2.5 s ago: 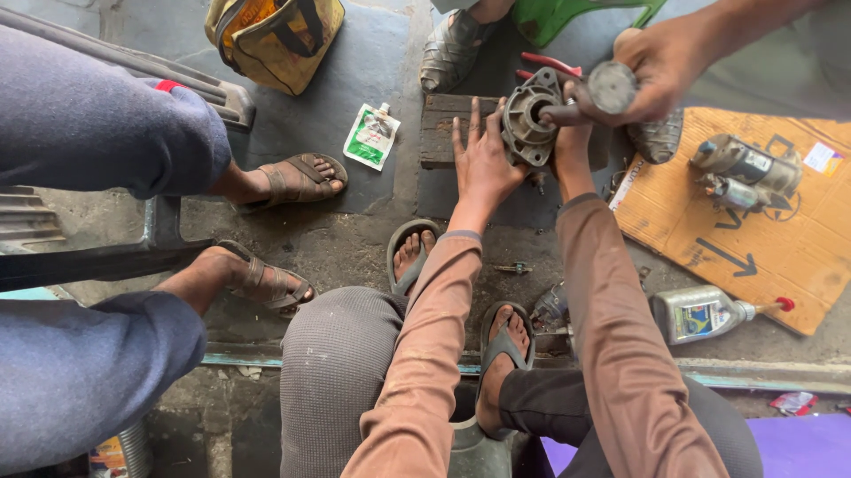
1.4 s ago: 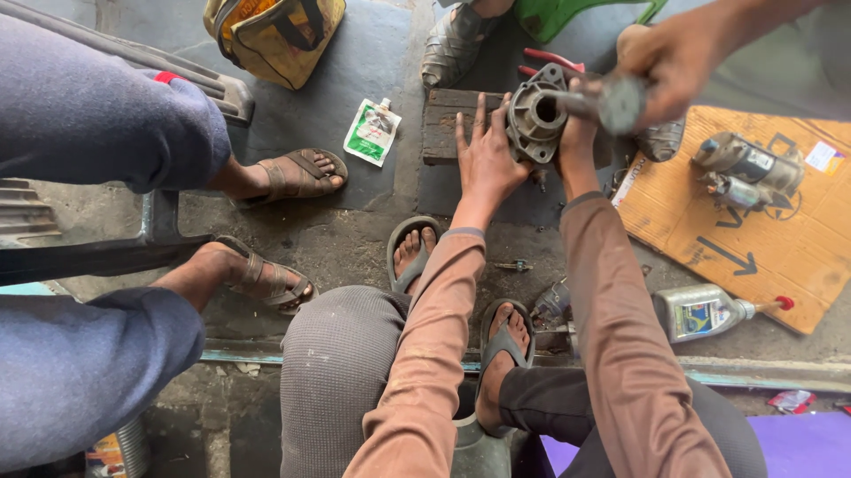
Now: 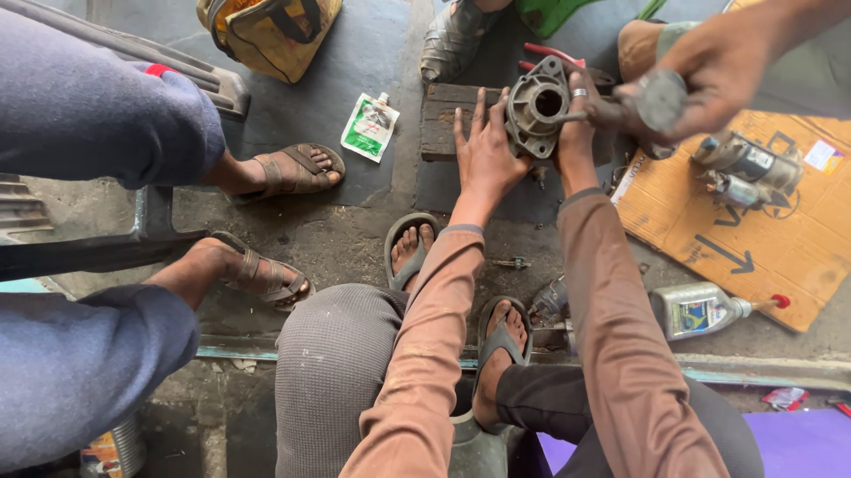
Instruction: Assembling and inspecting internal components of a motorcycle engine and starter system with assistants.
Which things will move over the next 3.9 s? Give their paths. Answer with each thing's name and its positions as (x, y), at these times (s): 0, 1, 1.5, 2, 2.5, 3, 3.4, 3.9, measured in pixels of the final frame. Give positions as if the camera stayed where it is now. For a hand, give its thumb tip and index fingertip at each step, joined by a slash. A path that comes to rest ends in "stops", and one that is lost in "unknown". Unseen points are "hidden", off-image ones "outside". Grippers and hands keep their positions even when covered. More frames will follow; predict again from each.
grey metal starter motor housing: (539, 109) (557, 95) (573, 63) (484, 98) (544, 145) (629, 108) stops
worn steel ring bearing: hidden hidden hidden (567, 128) (642, 196) (632, 177) (611, 216) (625, 268)
left hand: (535, 147)/(508, 97) (545, 127)/(520, 62) (537, 98)/(507, 32) (490, 116)/(450, 81) (518, 156)/(497, 92) (521, 191)/(500, 150) (597, 250)/(603, 182) (592, 275)/(629, 213)
right hand: (579, 73)/(556, 62) (607, 56)/(588, 42) (591, 70)/(596, 48) (577, 123)/(574, 123) (709, 192)/(664, 210) (645, 202)/(636, 175) (613, 244)/(612, 229) (590, 299)/(615, 280)

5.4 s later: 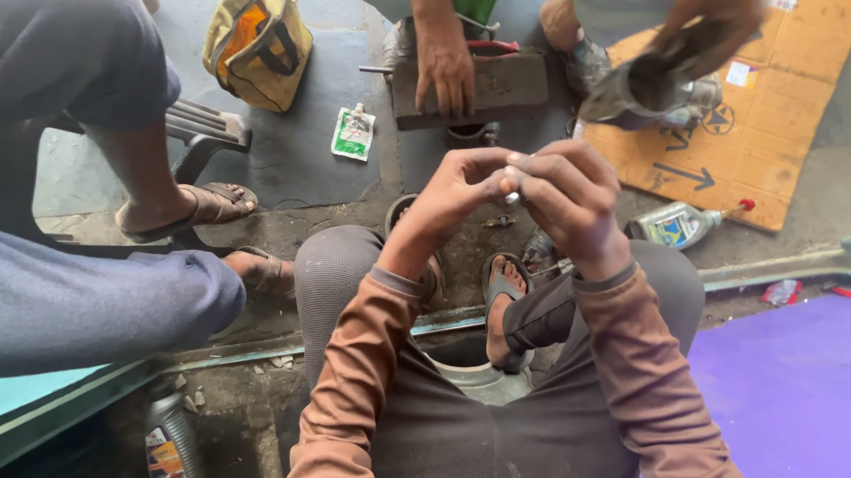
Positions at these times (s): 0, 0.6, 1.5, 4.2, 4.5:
worn steel ring bearing: (513, 185) (524, 175) (483, 160) (489, 191) (489, 191)
left hand: (512, 186)/(529, 163) (523, 203)/(536, 146) (453, 134)/(498, 149) (466, 124)/(460, 131) (550, 164)/(551, 150)
right hand: (512, 181)/(520, 173) (516, 161)/(542, 152) (471, 190)/(479, 169) (520, 192)/(526, 169) (517, 204)/(517, 193)

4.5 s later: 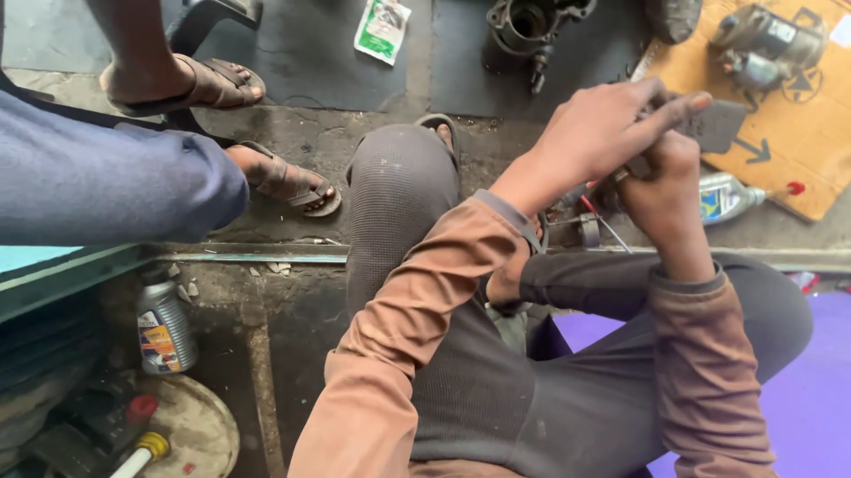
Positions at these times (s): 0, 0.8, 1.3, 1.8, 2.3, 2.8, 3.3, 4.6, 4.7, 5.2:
left hand: (679, 113)/(678, 95) (583, 223)/(591, 198) (582, 218)/(589, 191) (576, 213)/(583, 184) (565, 227)/(570, 199) (568, 227)/(575, 198) (571, 228)/(578, 198) (571, 228)/(576, 201) (574, 224)/(577, 194) (557, 210)/(559, 183)
right hand: (612, 155)/(617, 142) (541, 158)/(543, 117) (520, 166)/(517, 147) (520, 180)/(517, 160) (517, 175)/(514, 156) (519, 176)/(516, 153) (522, 179)/(518, 156) (521, 186)/(519, 167) stops

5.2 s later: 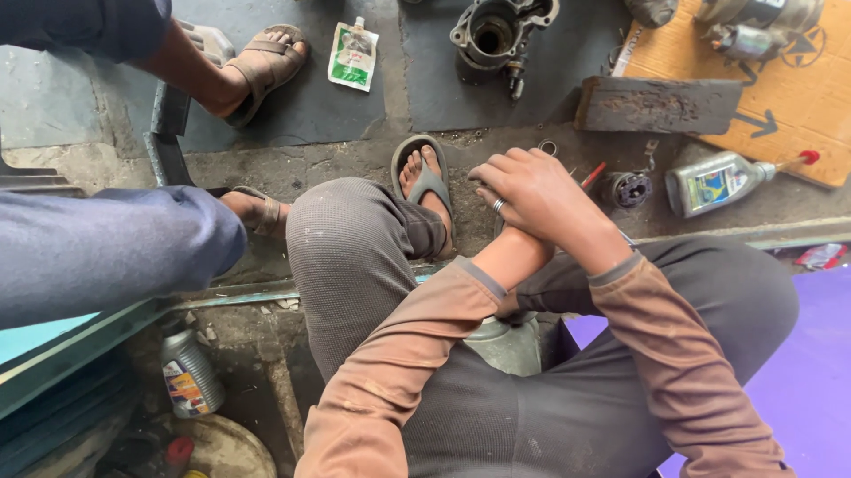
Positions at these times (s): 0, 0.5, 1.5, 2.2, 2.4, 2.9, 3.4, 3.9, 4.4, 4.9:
shiny steel ring bearing: hidden hidden hidden hidden hidden outside (629, 34) (590, 39) (636, 56) (607, 42)
left hand: (541, 208)/(540, 181) (561, 224)/(560, 193) (557, 221)/(553, 193) (564, 231)/(564, 212) (575, 234)/(582, 213) (561, 230)/(572, 203) (590, 51)/(599, 22) (575, 46)/(618, 47) (613, 102)/(634, 50) (592, 106)/(609, 32)
right hand: (482, 196)/(478, 177) (483, 197)/(480, 179) (482, 197)/(480, 178) (505, 150)/(506, 138) (640, 11)/outside outside (639, 50)/(694, 14) (589, 92)/(595, 2) (643, 70)/(640, 27) (635, 79)/outside

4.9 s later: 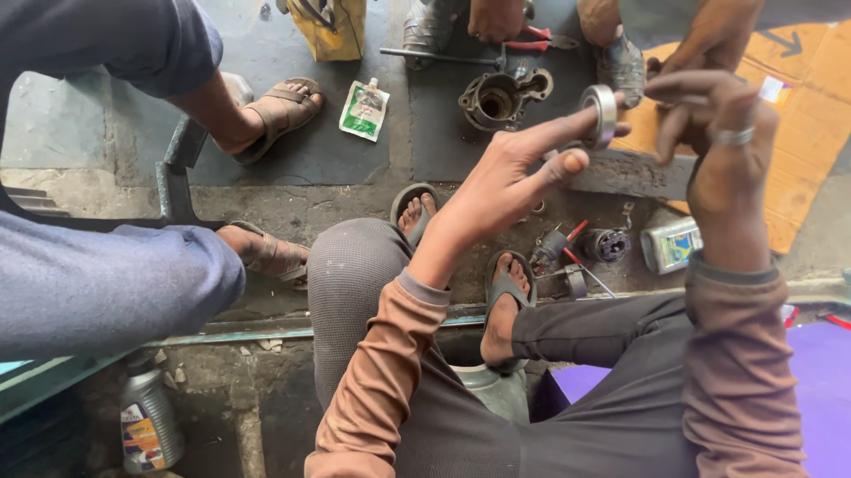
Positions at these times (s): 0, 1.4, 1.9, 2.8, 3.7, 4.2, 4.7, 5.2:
shiny steel ring bearing: (598, 117) (602, 117) (591, 106) (592, 92) (585, 113) (589, 156) (571, 141) (574, 142)
left hand: (588, 166)/(598, 109) (594, 167)/(604, 110) (577, 149)/(597, 97) (571, 141)/(581, 84) (579, 158)/(591, 106) (575, 160)/(587, 142) (562, 138)/(576, 128) (564, 141)/(584, 127)
right hand: (623, 148)/(660, 77) (614, 149)/(649, 86) (590, 202)/(597, 151) (634, 160)/(591, 121) (595, 169)/(635, 92) (567, 188)/(603, 130) (553, 161)/(587, 120) (559, 167)/(591, 108)

